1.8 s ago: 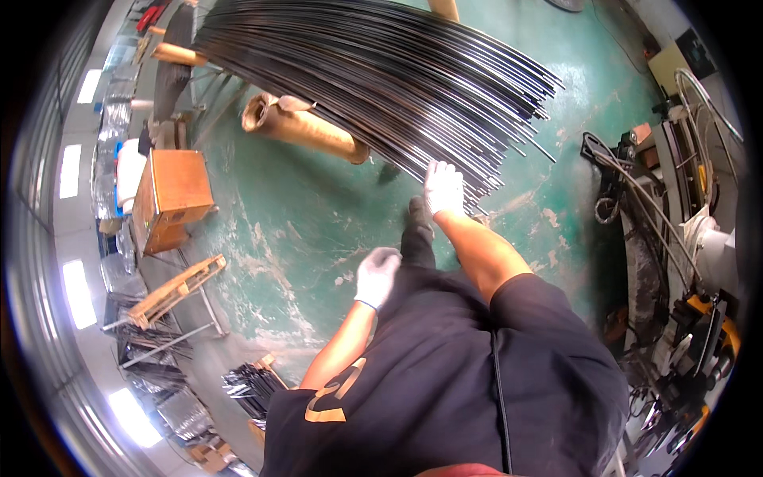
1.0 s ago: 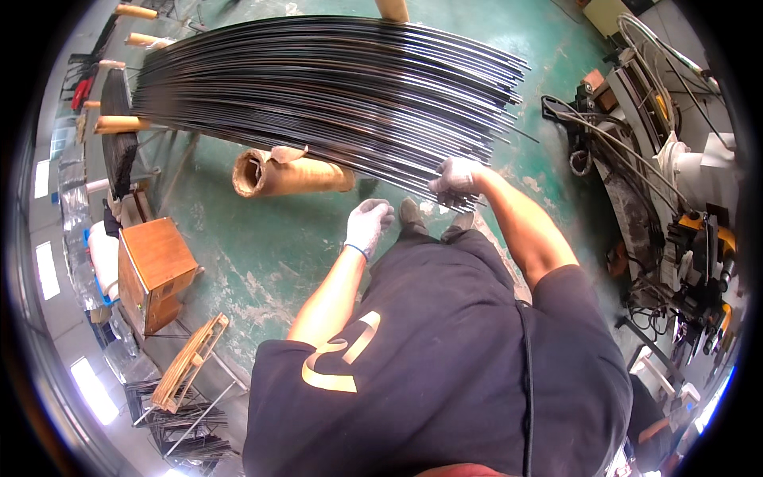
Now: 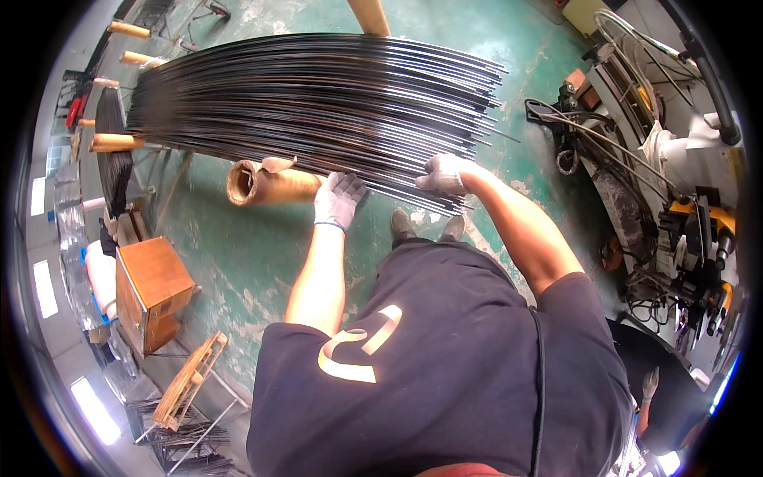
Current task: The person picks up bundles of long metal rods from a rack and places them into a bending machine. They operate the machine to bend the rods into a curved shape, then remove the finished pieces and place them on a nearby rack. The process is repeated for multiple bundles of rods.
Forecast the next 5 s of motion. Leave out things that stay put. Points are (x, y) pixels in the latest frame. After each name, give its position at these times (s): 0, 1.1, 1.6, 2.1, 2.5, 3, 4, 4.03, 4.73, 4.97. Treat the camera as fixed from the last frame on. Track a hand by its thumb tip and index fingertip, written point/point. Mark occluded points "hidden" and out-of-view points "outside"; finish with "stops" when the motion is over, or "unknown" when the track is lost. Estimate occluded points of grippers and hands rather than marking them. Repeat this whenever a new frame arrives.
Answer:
bundle of black metal rods: (280, 155) (313, 146) (287, 157) (273, 156) (339, 175) (415, 193) (630, 294) (636, 299) (684, 292) (689, 260)
left hand: (332, 173)/(346, 171) (325, 137)/(338, 148) (344, 160)/(350, 172) (342, 156)/(345, 162) (330, 152)/(334, 160) (381, 155)/(381, 166) (603, 217)/(595, 228) (610, 224)/(602, 235) (684, 194)/(684, 187) (678, 146)/(679, 148)
right hand: (420, 185)/(433, 183) (489, 210)/(496, 209) (390, 197)/(394, 198) (429, 201)/(431, 203) (569, 267)/(570, 264) (572, 252)/(573, 253) (630, 342)/(634, 334) (630, 343)/(637, 332) (671, 338)/(671, 331) (685, 308)/(685, 304)

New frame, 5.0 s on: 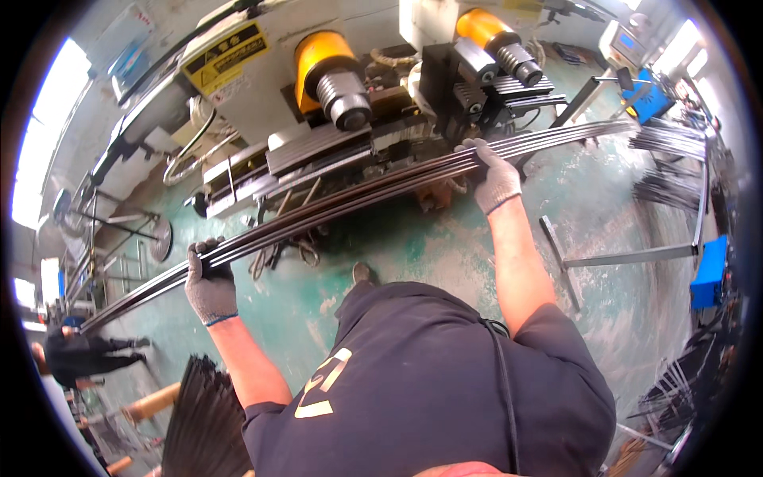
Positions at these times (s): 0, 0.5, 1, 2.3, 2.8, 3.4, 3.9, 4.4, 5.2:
bundle of black metal rods: (358, 196) (353, 137) (387, 119) (361, 130) (391, 126) (435, 98) (440, 117) stops
left hand: (190, 255)/(196, 246) (194, 208)/(200, 198) (221, 191)/(227, 184) (262, 218)/(253, 211) (335, 297)/(333, 296) (389, 335)/(390, 338) (367, 354)/(368, 357) (283, 378)/(286, 375) (155, 292)/(165, 286)
right hand: (482, 146)/(477, 142) (453, 94)/(449, 96) (443, 102)/(438, 106) (446, 100)/(438, 107) (446, 101)/(418, 110) (495, 127)/(484, 128) (463, 169)/(465, 181) (459, 165)/(456, 174) (481, 206)/(469, 202)

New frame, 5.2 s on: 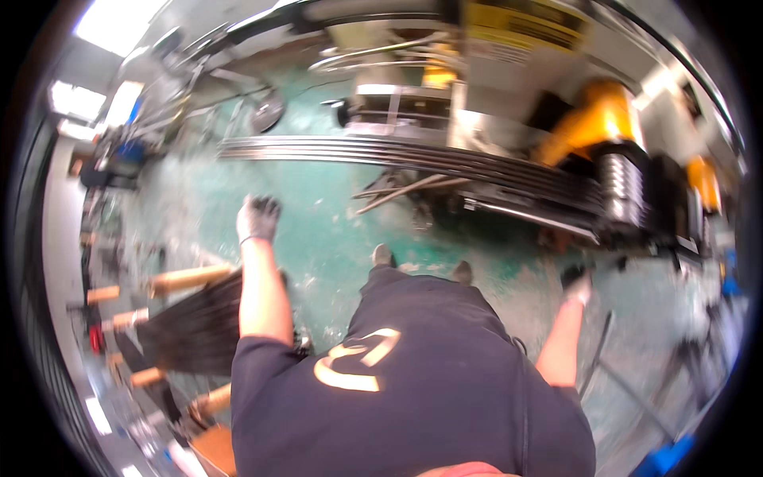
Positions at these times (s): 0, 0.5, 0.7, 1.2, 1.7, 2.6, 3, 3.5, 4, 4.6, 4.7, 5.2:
bundle of black metal rods: (626, 205) (626, 205) (626, 205) (519, 168) (549, 178) (608, 188) stops
left hand: (247, 196)/(262, 194) (210, 170)/(221, 172) (222, 149)/(232, 153) (242, 140)/(255, 143) (239, 137)/(250, 143) (372, 239)/(375, 242) (407, 245)/(406, 247) (446, 227)/(445, 225) (463, 261)/(461, 257) (428, 240)/(429, 243) (415, 230)/(418, 235) (361, 160)/(385, 153)
right hand: (585, 269)/(578, 259) (516, 298)/(511, 305) (498, 302)/(494, 309) (496, 318)/(492, 321) (468, 288)/(468, 292) (504, 339)/(500, 344) (545, 315)/(542, 318) (557, 322)/(553, 330) (587, 274)/(585, 281) (596, 302)/(592, 308) (606, 303)/(601, 308) (689, 262)/(685, 261)

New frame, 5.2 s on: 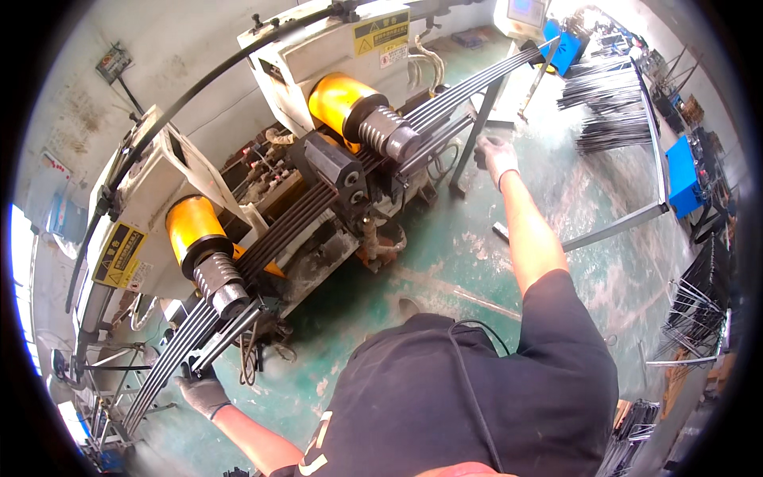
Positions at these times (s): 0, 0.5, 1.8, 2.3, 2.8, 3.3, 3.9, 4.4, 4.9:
bundle of black metal rods: (298, 216) (301, 218) (301, 214) (293, 222) (299, 218) (306, 222) (303, 226) (303, 226) (364, 270)
left hand: (175, 377)/(184, 359) (116, 374)/(123, 358) (60, 195)/(57, 190) (36, 164)/(36, 161) unknown
right hand: (480, 138)/(480, 140) (474, 61)/(485, 66) outside outside outside outside outside unknown

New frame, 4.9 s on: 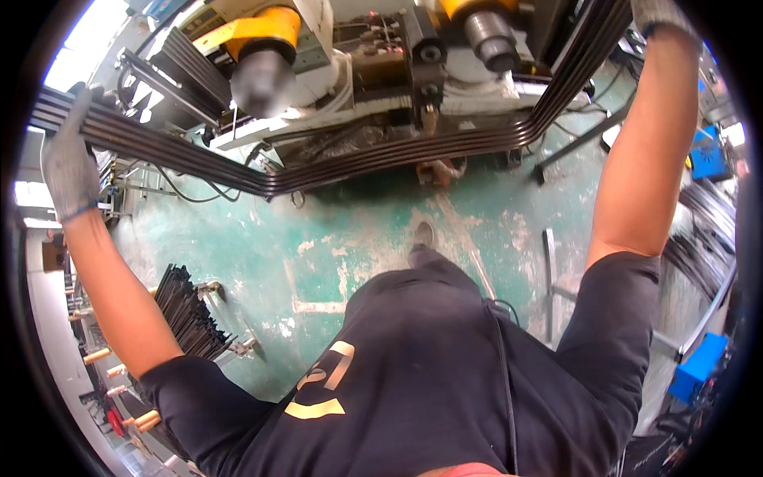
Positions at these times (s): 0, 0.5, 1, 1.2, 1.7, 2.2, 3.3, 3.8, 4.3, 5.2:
bundle of black metal rods: (403, 153) (429, 324) (441, 363) (441, 374) (445, 387) (452, 396) (449, 420) (445, 419) (449, 419) (452, 428)
left hand: (87, 101)/(94, 87) (246, 236)/(246, 227) (357, 338)/(357, 336) (366, 353)/(366, 350) (376, 384)/(376, 380) (371, 406)/(369, 400) (368, 428)/(365, 425) (371, 423)/(368, 419) (367, 421)/(358, 415) (369, 423)/(357, 416)

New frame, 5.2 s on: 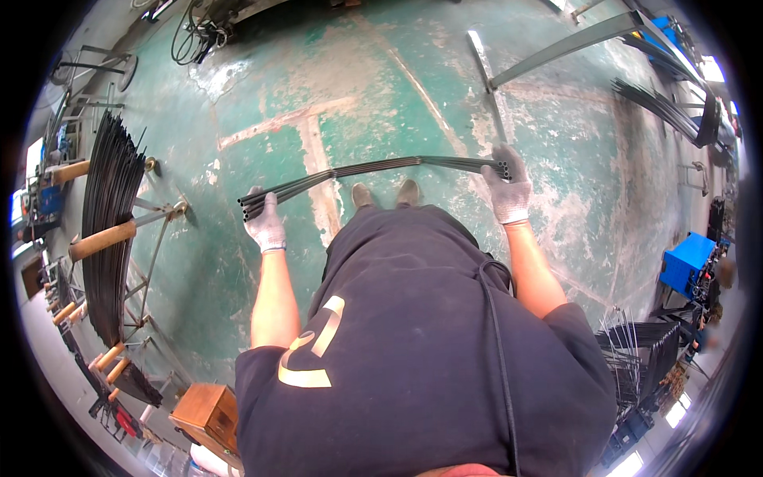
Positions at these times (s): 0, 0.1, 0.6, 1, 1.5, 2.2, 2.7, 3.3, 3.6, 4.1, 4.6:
bundle of black metal rods: (377, 165) (376, 165) (373, 165) (372, 164) (370, 164) (373, 160) (362, 161) stops

